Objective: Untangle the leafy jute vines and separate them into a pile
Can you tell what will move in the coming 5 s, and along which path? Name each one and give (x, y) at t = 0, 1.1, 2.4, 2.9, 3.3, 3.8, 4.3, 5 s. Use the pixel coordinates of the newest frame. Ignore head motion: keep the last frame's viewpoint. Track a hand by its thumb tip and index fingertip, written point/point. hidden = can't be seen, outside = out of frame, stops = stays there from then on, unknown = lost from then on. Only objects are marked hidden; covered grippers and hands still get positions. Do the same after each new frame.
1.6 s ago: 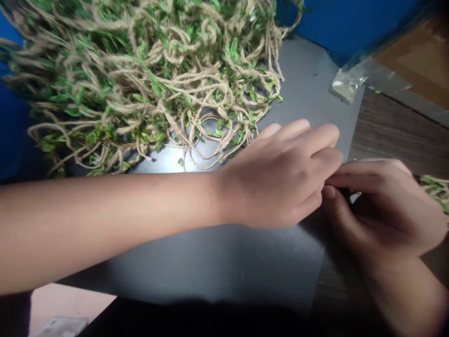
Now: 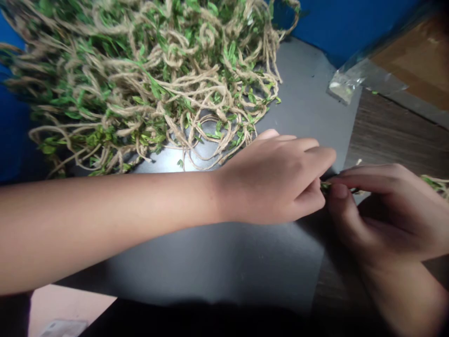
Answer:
leafy jute vine strand: (327, 186) (319, 195) (362, 201) (349, 224) (337, 217) (321, 210) (321, 204) (309, 205)
left hand: (311, 180)/(304, 188) (308, 176)/(300, 181) (314, 170)/(301, 181) (319, 181)/(309, 195) (315, 188)/(310, 196) (322, 196)/(313, 199) (323, 192)/(310, 189) (310, 167)/(301, 170)
right hand: (325, 189)/(331, 188) (336, 192)/(334, 199) unknown

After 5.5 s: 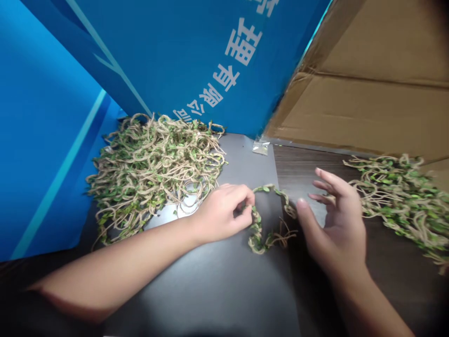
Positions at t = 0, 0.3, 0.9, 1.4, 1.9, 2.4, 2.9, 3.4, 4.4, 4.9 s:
leafy jute vine strand: (261, 220) (258, 227) (270, 211) (269, 226) (266, 230) (262, 233) stops
left hand: (248, 209)/(249, 209) (254, 212)/(261, 212) (241, 196)/(250, 195) (264, 223)/(260, 218) (262, 222)/(261, 221) (260, 221)/(257, 224) (260, 218)/(256, 223) (258, 220)/(255, 224) stops
right hand: (301, 206)/(324, 175) (264, 233)/(259, 219) (277, 219)/(273, 205) (273, 223)/(264, 202) (269, 222)/(266, 212) (269, 226)/(269, 228) (273, 226)/(271, 222) (270, 225)/(271, 231) (268, 226)/(266, 227) (271, 225)/(273, 230)

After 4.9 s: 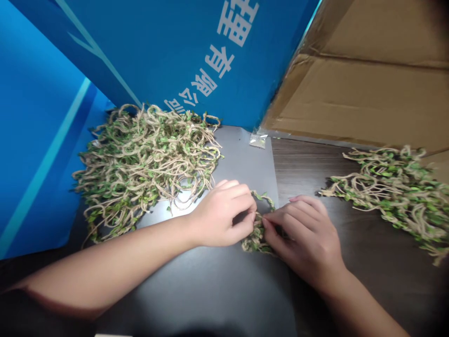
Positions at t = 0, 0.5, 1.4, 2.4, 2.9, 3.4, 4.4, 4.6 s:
leafy jute vine strand: (258, 228) (256, 232) (257, 201) (267, 189) (269, 188) (268, 189) (263, 195) (267, 193)
left hand: (251, 215)/(250, 218) (253, 217)/(248, 220) (252, 173)/(248, 176) stops
right hand: (267, 220)/(269, 225) (262, 221)/(263, 226) (261, 175)/(259, 177) (262, 165)/(263, 170) (262, 164)/(263, 169) (264, 165)/(257, 171) (258, 171)/(260, 175) (266, 163)/(267, 172)

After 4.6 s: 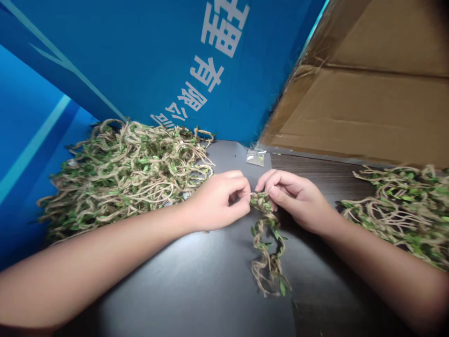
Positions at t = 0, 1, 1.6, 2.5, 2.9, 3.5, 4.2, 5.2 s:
leafy jute vine strand: (267, 227) (263, 196) (267, 198) (264, 197) (261, 193) (263, 194) (261, 200) (260, 214)
left hand: (247, 199)/(244, 205) (247, 204)/(242, 208) (244, 210)/(240, 213) (249, 189)/(246, 191) (244, 179)/(248, 178) (261, 222)/(263, 207) (256, 203)/(250, 199) (254, 197)/(249, 199)
right hand: (265, 192)/(267, 200) (280, 194)/(279, 208) (275, 181)/(278, 180) (259, 195)/(254, 188) (259, 195)/(256, 182) (260, 197)/(253, 183) (264, 200)/(252, 182) (261, 199)/(262, 202)

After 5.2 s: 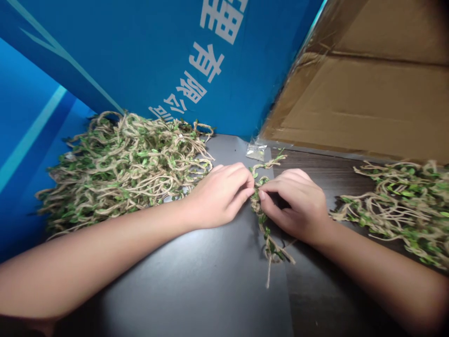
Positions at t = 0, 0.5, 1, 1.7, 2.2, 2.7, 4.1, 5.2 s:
leafy jute vine strand: (260, 208) (263, 209) (260, 202) (259, 200) (256, 204) (256, 202) (257, 203) (252, 199)
left hand: (253, 191)/(248, 194) (259, 193)/(251, 196) (250, 193)/(246, 197) (251, 190)/(247, 194) (250, 188)/(244, 194) (250, 190)/(245, 195) (248, 190)/(244, 194) (243, 185)/(238, 192)
right hand: (261, 194)/(262, 197) (265, 194)/(264, 199) (258, 199)/(257, 195) (262, 194)/(263, 196) (258, 194)/(256, 192) (262, 193)/(264, 193) (260, 195)/(251, 189) (253, 196)/(254, 193)

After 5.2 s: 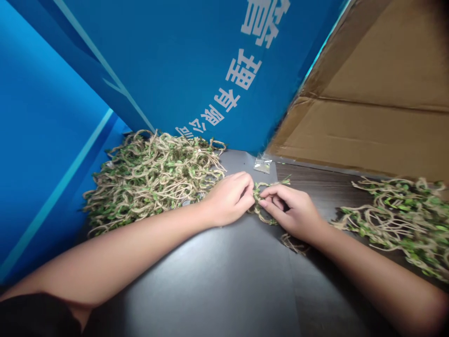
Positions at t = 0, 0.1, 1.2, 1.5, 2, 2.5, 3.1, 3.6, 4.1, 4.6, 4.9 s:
leafy jute vine strand: (260, 205) (258, 204) (256, 197) (260, 185) (264, 192) (273, 185) (256, 167) (251, 189) (259, 191) (259, 201) (261, 201)
left hand: (252, 192)/(248, 198) (251, 189)/(247, 196) (253, 184)/(248, 192) (266, 197)/(246, 178) (254, 187)/(250, 194) (246, 178)/(251, 181) (234, 177)/(243, 170) (222, 153)/(223, 153) (261, 205)/(259, 202) (260, 204)/(258, 204) (260, 206)/(261, 209)
right hand: (261, 203)/(261, 200) (262, 201)/(260, 197) (261, 214)/(253, 209) (265, 206)/(255, 192) (272, 197)/(261, 184) (297, 174)/(292, 175) (276, 187)/(271, 186) (271, 195)/(268, 193) (265, 197)/(261, 201) (265, 205)/(264, 220) (267, 203)/(267, 220)

